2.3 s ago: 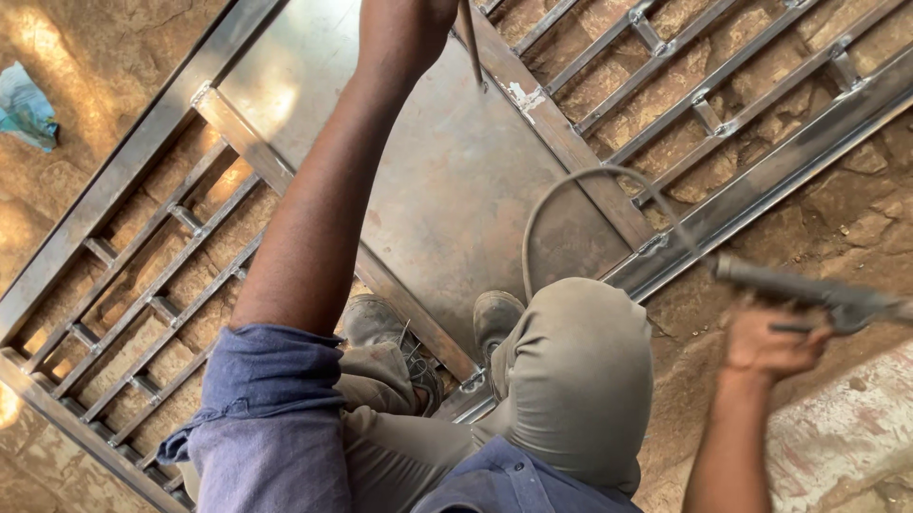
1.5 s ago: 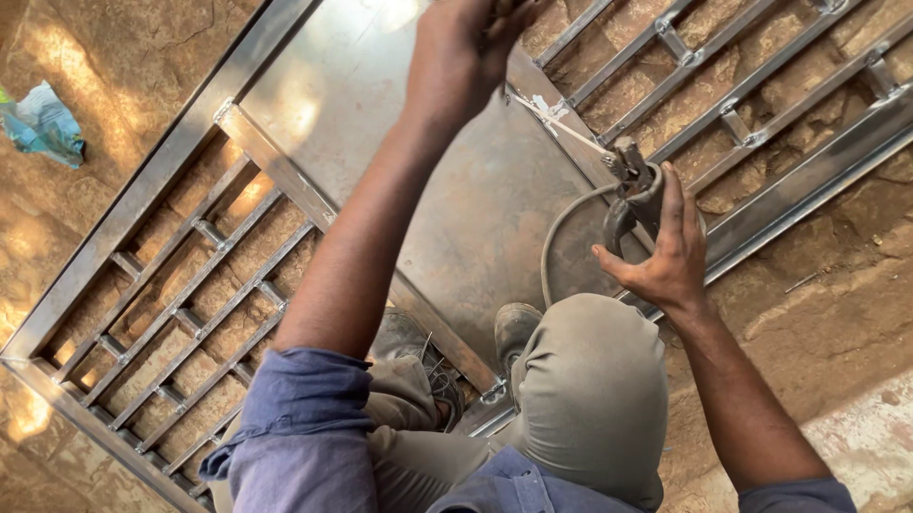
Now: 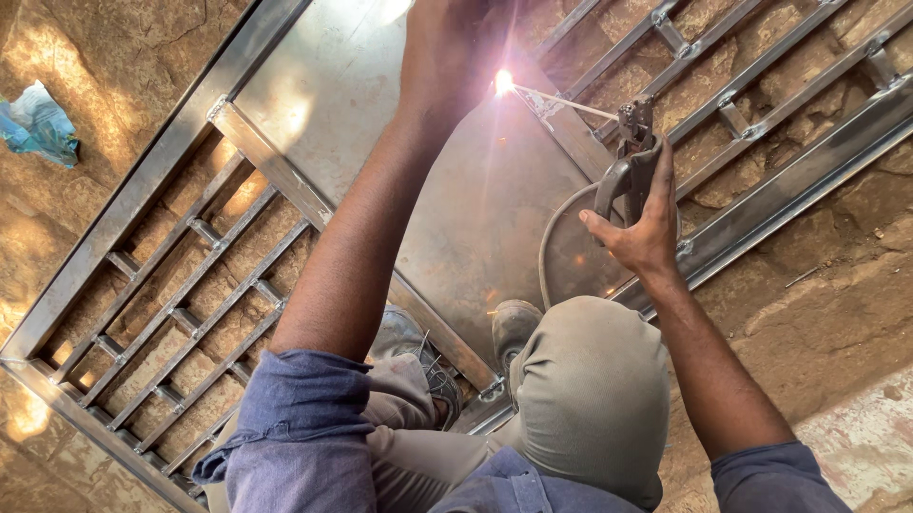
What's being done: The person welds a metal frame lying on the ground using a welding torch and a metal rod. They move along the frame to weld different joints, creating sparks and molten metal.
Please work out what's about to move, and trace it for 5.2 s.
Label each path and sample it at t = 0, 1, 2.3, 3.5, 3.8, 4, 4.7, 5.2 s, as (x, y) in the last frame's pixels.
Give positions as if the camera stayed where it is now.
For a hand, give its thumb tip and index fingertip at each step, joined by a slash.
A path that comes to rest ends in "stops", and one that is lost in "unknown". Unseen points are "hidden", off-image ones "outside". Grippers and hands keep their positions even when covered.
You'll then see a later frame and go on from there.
welding electrode holder: (633, 171) (621, 162) (627, 156) (818, 306) (719, 282) (712, 272) (668, 245) (652, 245)
long pointed metal rod: (488, 17) outside outside (498, 50) (503, 56) (533, 77) (500, 52) (494, 48)
left hand: outside outside outside (487, 4)/(482, 7) (487, 25)/(497, 17) (522, 51)/(528, 34) (526, 56)/(522, 38) (537, 63)/(526, 48)
right hand: (585, 215)/(669, 135) (581, 210)/(656, 122) (586, 208)/(665, 120) (773, 306)/(838, 276) (677, 290)/(733, 250) (673, 283)/(734, 242) (630, 267)/(682, 215) (616, 266)/(665, 213)

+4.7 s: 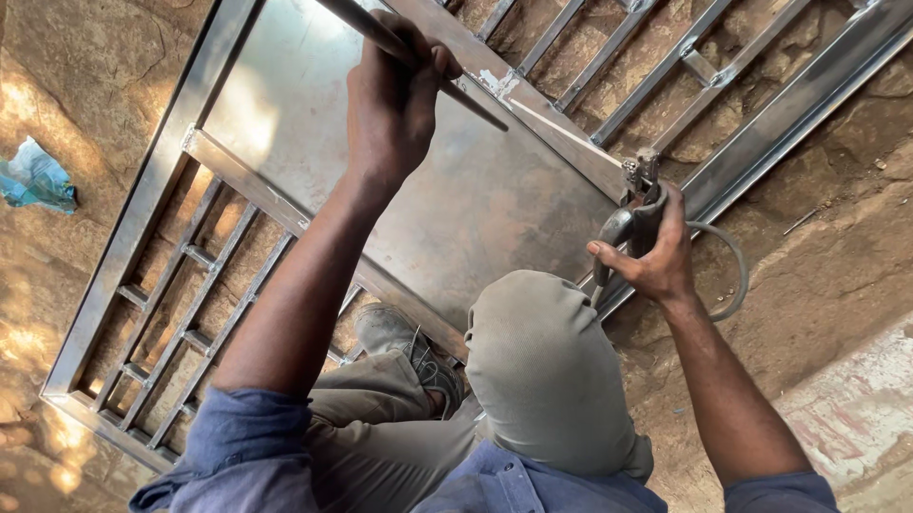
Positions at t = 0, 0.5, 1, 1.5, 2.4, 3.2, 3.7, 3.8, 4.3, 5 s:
welding electrode holder: (633, 217) (619, 219) (620, 204) (624, 195) (615, 200) (620, 193) (618, 195) (617, 196) (634, 216) (647, 214)
long pointed metal rod: (407, 54) (403, 50) (420, 33) (410, 34) (425, 46) (433, 42) (443, 45) stops
left hand: (435, 53)/(423, 37) (450, 58)/(435, 44) (471, 57)/(462, 47) (471, 63)/(458, 52) (475, 69)/(462, 54) (483, 73)/(471, 60) (488, 79)/(474, 64) (488, 78)/(474, 60) (480, 78)/(467, 65) (481, 66)/(461, 56)
right hand: (597, 244)/(645, 184) (584, 244)/(629, 183) (586, 231)/(632, 175) (586, 228)/(633, 168) (580, 232)/(624, 171) (585, 228)/(635, 163) (585, 228)/(633, 165) (585, 228)/(630, 168) (600, 236)/(649, 183) (611, 237)/(658, 186)

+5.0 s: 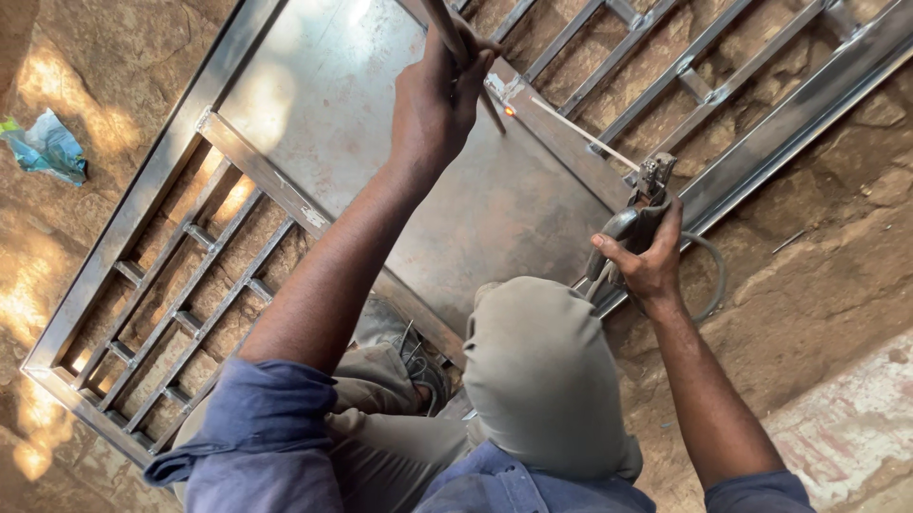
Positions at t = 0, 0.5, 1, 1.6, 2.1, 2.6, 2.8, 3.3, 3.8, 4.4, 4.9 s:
welding electrode holder: (636, 218) (741, 177) (746, 99) (685, 79) (771, 114) (802, 197) (811, 225) (819, 294) (791, 435) (675, 298) (675, 270)
long pointed metal rod: (454, 40) outside outside outside outside outside outside outside outside outside (542, 33)
left hand: (485, 58)/(467, 47) (541, 5)/(528, 23) outside outside outside outside outside outside unknown
right hand: (601, 238)/(648, 193) (688, 193)/(745, 147) (667, 116)/(797, 36) (624, 102)/(721, 28) (710, 115)/(824, 65) (741, 198)/(865, 168) (731, 225)/(865, 197) (757, 284)/(807, 290) (748, 420)/(804, 424) (625, 317)/(728, 272) (628, 293)/(723, 238)

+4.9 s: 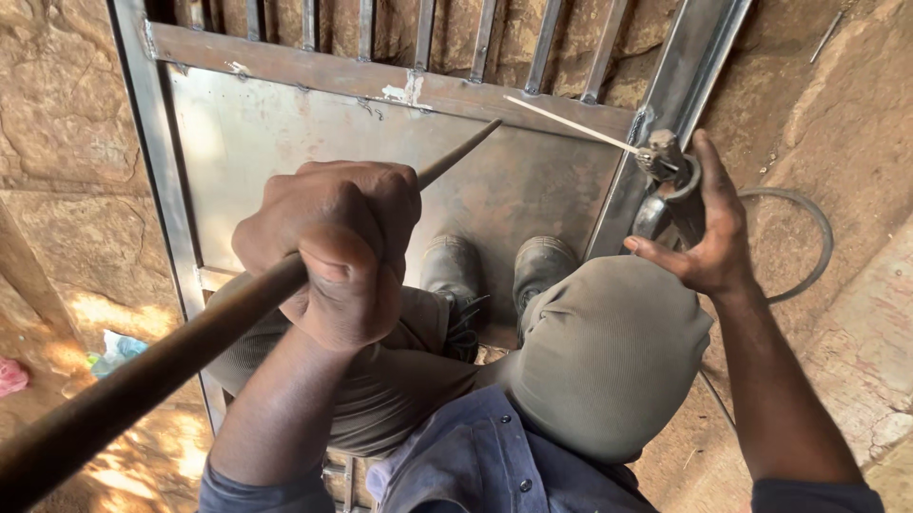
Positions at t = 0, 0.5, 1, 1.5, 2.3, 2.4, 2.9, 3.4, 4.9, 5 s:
welding electrode holder: (668, 197) (673, 200) (643, 198) (654, 189) (658, 182) (660, 181) (656, 180) (647, 187) (659, 193) (671, 193)
long pointed metal rod: (278, 282) (232, 293) (335, 288) (389, 302) (367, 282) (364, 279) (358, 275) (349, 267) (322, 261) (312, 260)
left hand: (304, 243)/(356, 264) (179, 338)/(278, 317) (403, 267)/(381, 265) (490, 307)/(433, 285) (477, 282)/(456, 273) (473, 279)/(452, 266) (469, 276)/(434, 264) (457, 266)/(416, 259) (416, 262)/(381, 258) (404, 262)/(365, 255)
right hand: (631, 242)/(704, 136) (636, 249)/(708, 146) (612, 250)/(670, 143) (628, 233)/(678, 141) (634, 227)/(684, 133) (635, 226)/(685, 128) (629, 225)/(686, 125) (614, 235)/(674, 133) (625, 241)/(679, 142) (640, 242)/(698, 149)

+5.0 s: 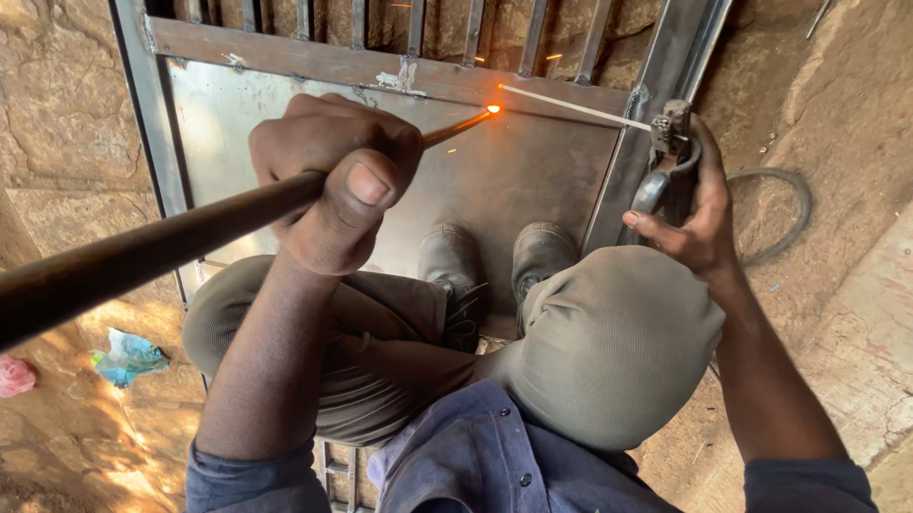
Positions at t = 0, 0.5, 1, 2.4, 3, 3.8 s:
welding electrode holder: (666, 168) (726, 213) (744, 221) (714, 205) (726, 210) (731, 212)
long pointed metal rod: (285, 197) (268, 203) (383, 281) (487, 258) (466, 250) (445, 242)
left hand: (371, 186)/(345, 206) (311, 181)/(328, 223) (453, 278)/(419, 285) (580, 253)/(514, 259) (556, 225)/(495, 240) (536, 211)/(475, 235)
right hand: (636, 219)/(692, 123) (687, 249)/(758, 162) (703, 259)/(776, 172) (683, 239)/(748, 158) (703, 222)/(736, 158) (729, 192)/(729, 177)

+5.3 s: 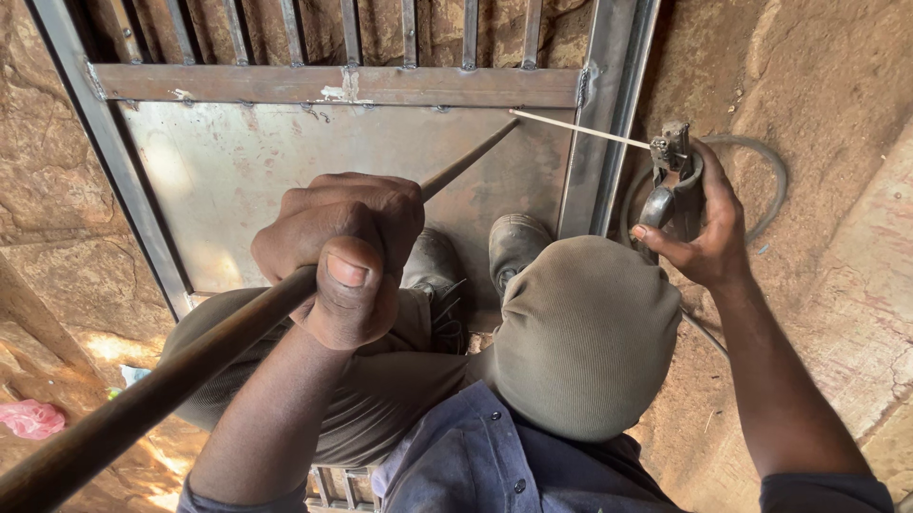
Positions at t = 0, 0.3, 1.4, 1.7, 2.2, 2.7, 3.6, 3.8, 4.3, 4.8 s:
welding electrode holder: (672, 190) (670, 185) (672, 182) (671, 182) (670, 179) (666, 180) (680, 188) (709, 199) (731, 220) (719, 247)
long pointed metal rod: (292, 292) (295, 297) (301, 298) (299, 297) (301, 294) (300, 295) (301, 303) (300, 301) (278, 296) (265, 302)
left hand: (340, 273)/(347, 275) (346, 271)/(353, 276) (351, 274)/(365, 276) (346, 277)/(357, 278) (354, 270)/(362, 279) (353, 269)/(361, 278) (348, 280)/(358, 280) (345, 281)/(355, 283) (299, 268)/(337, 282) (136, 434)/(302, 297)
right hand: (641, 229)/(691, 141) (642, 223)/(685, 136) (642, 220)/(689, 132) (642, 218)/(688, 129) (641, 217)/(684, 129) (637, 218)/(687, 128) (653, 227)/(700, 140) (675, 233)/(734, 149) (693, 251)/(758, 172) (672, 274)/(754, 210)

